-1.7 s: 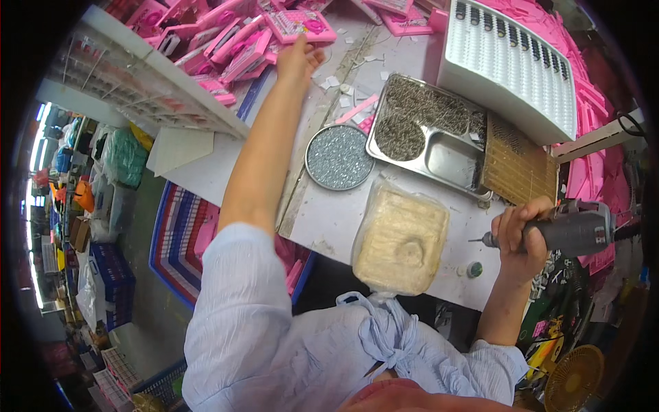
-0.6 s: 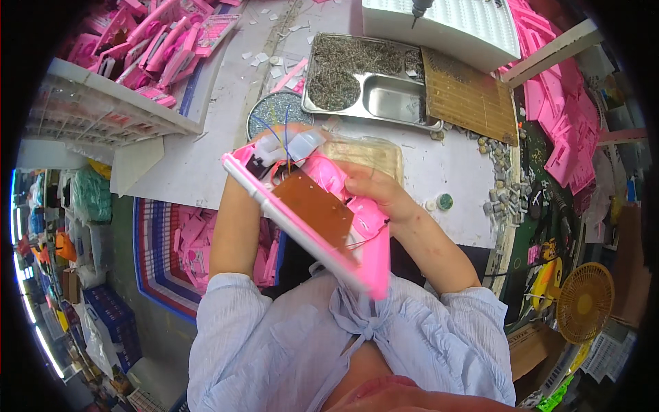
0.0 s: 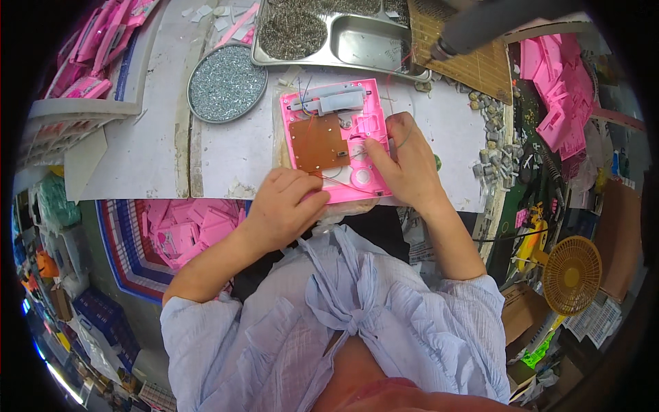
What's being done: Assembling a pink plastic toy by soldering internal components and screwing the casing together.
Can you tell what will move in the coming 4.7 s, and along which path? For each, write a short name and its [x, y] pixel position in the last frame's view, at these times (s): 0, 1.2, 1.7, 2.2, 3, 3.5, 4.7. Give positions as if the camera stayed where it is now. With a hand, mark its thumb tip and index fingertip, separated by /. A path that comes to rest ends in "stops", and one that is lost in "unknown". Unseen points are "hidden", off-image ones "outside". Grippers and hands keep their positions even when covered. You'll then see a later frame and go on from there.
pink toy casing with circuit board: [336, 142] [329, 151] [333, 147] [337, 144] [329, 161] [333, 157] [322, 153]
small round black speaker: hidden hidden hidden hidden hidden outside [352, 184]
left hand: [322, 211]/[323, 196] [343, 213]/[350, 189] [286, 202]/[281, 204] [293, 223]/[292, 209] [297, 224]/[296, 213] [301, 219]/[300, 209] [290, 220]/[291, 208]
right hand: [366, 143]/[382, 139] [385, 188]/[390, 185] [327, 214]/[324, 187] [305, 219]/[307, 203] unknown

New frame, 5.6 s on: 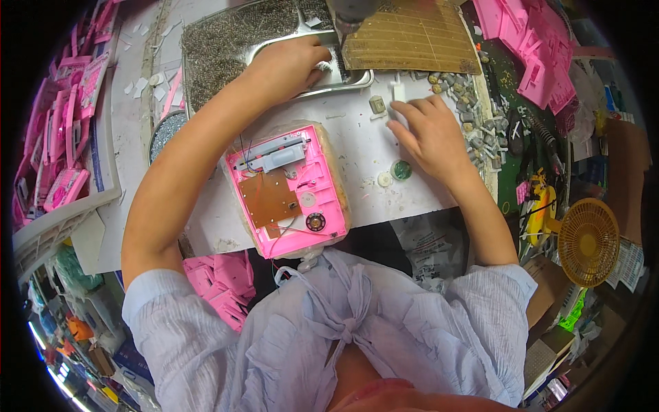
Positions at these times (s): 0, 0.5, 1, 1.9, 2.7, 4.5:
small white plastic latch: [397, 94] [365, 186] [322, 232] [382, 203] [381, 212] [384, 207]
small metal spring: hidden hidden [313, 230] [358, 205] [357, 215] [357, 208]
left hand: [315, 71]/[315, 63] [303, 200]/[316, 189] [303, 232]/[314, 226] [309, 174]/[298, 171] [296, 176]/[286, 176] [318, 187]/[311, 183]
right hand: [393, 125]/[396, 101] [381, 186]/[377, 170] [346, 231]/[336, 220] [386, 213]/[379, 189] [383, 224]/[376, 197] [388, 213]/[380, 189]

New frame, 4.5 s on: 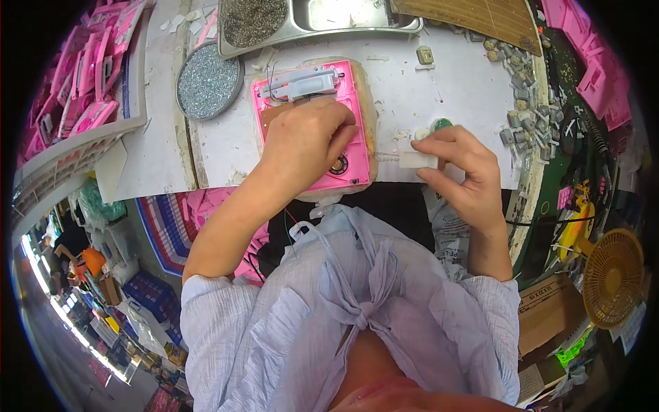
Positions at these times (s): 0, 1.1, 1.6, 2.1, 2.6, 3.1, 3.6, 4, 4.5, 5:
small white plastic latch: [417, 160] [345, 140] hidden hidden hidden [343, 140] stops
small metal motor: [424, 56] [424, 56] [459, 84] [489, 115] [514, 145] [488, 119] [491, 119] [491, 123] [492, 131] [492, 136]
left hand: [350, 129]/[343, 123] [325, 165]/[330, 152] [342, 172]/[343, 153] [394, 145]/[391, 129] [372, 92]/[372, 33] outside outside outside outside outside
right hand: [422, 172]/[417, 141] [358, 147]/[353, 129] [433, 65]/[452, 68] [415, 130]/[423, 119] [497, 149]/[505, 116] [484, 140]/[480, 98] [485, 139]/[482, 100] [485, 144]/[483, 105] [485, 151]/[486, 110] [480, 153]/[491, 118]

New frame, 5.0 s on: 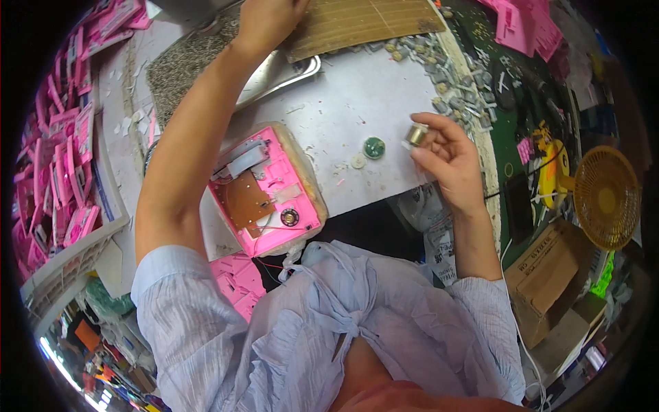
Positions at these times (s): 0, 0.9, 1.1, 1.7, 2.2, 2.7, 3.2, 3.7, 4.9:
small metal motor: [416, 135] [339, 190] [310, 209] [307, 217] [296, 227] [297, 207] [281, 168] [277, 168] hidden
left hand: outside [313, 231]/[312, 219] [309, 227]/[298, 206] [301, 227]/[295, 221] [293, 230]/[283, 221] [291, 224]/[274, 212] [274, 232]/[259, 213] [245, 178]/[212, 156] [244, 209]/[233, 204]
right hand: [412, 155]/[412, 118] [347, 212]/[329, 173] [319, 227]/[300, 192] [313, 210]/[299, 179] [312, 233]/[298, 218] [318, 211]/[302, 200] [297, 170]/[284, 153] [294, 164]/[286, 155] [251, 186]/[240, 179]

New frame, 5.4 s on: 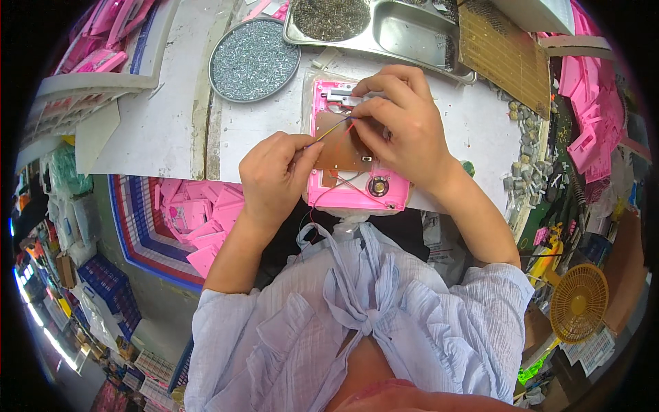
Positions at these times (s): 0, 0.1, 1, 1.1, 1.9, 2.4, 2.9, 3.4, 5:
black soldering iron: hidden hidden hidden hidden hidden hidden hidden [579, 207] [448, 211]
left hand: [318, 145]/[310, 144] [316, 144]/[308, 144] [377, 131]/[375, 124] [381, 126]/[379, 121] [376, 129]/[374, 122] [379, 132]/[379, 124] [380, 137]/[380, 131] [382, 147]/[382, 140] [378, 147]/[382, 139]
right hand: [358, 121]/[363, 110] [354, 115]/[360, 108] [414, 103]/[412, 87] [414, 130]/[415, 115] [392, 128]/[399, 117] [394, 128]/[399, 119] [533, 203]/[538, 194] [578, 229]/[571, 221] [437, 216]/[452, 204]

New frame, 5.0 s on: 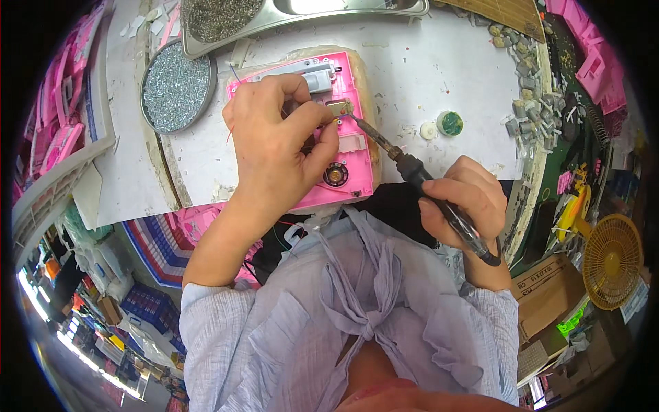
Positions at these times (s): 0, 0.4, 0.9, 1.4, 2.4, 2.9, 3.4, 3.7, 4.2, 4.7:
black soldering iron: [427, 185] [428, 186] [430, 185] [437, 183] [436, 173] [428, 172] [415, 180] [431, 174] stops
left hand: [326, 128]/[323, 119] [326, 128]/[323, 119] [325, 129]/[322, 118] [325, 129]/[322, 118] [326, 114]/[334, 104] [325, 117]/[333, 105] [327, 117]/[329, 113] [325, 116]/[329, 110] [326, 117]/[328, 114] [326, 118]/[333, 106]
right hand: [419, 193]/[428, 179] [419, 193]/[427, 183] [421, 191]/[430, 182] [426, 191]/[437, 176] [424, 177]/[438, 165] [418, 178]/[430, 168] [414, 185]/[415, 180] [426, 181]/[433, 175] [425, 180]/[437, 173] [428, 179]/[437, 171]

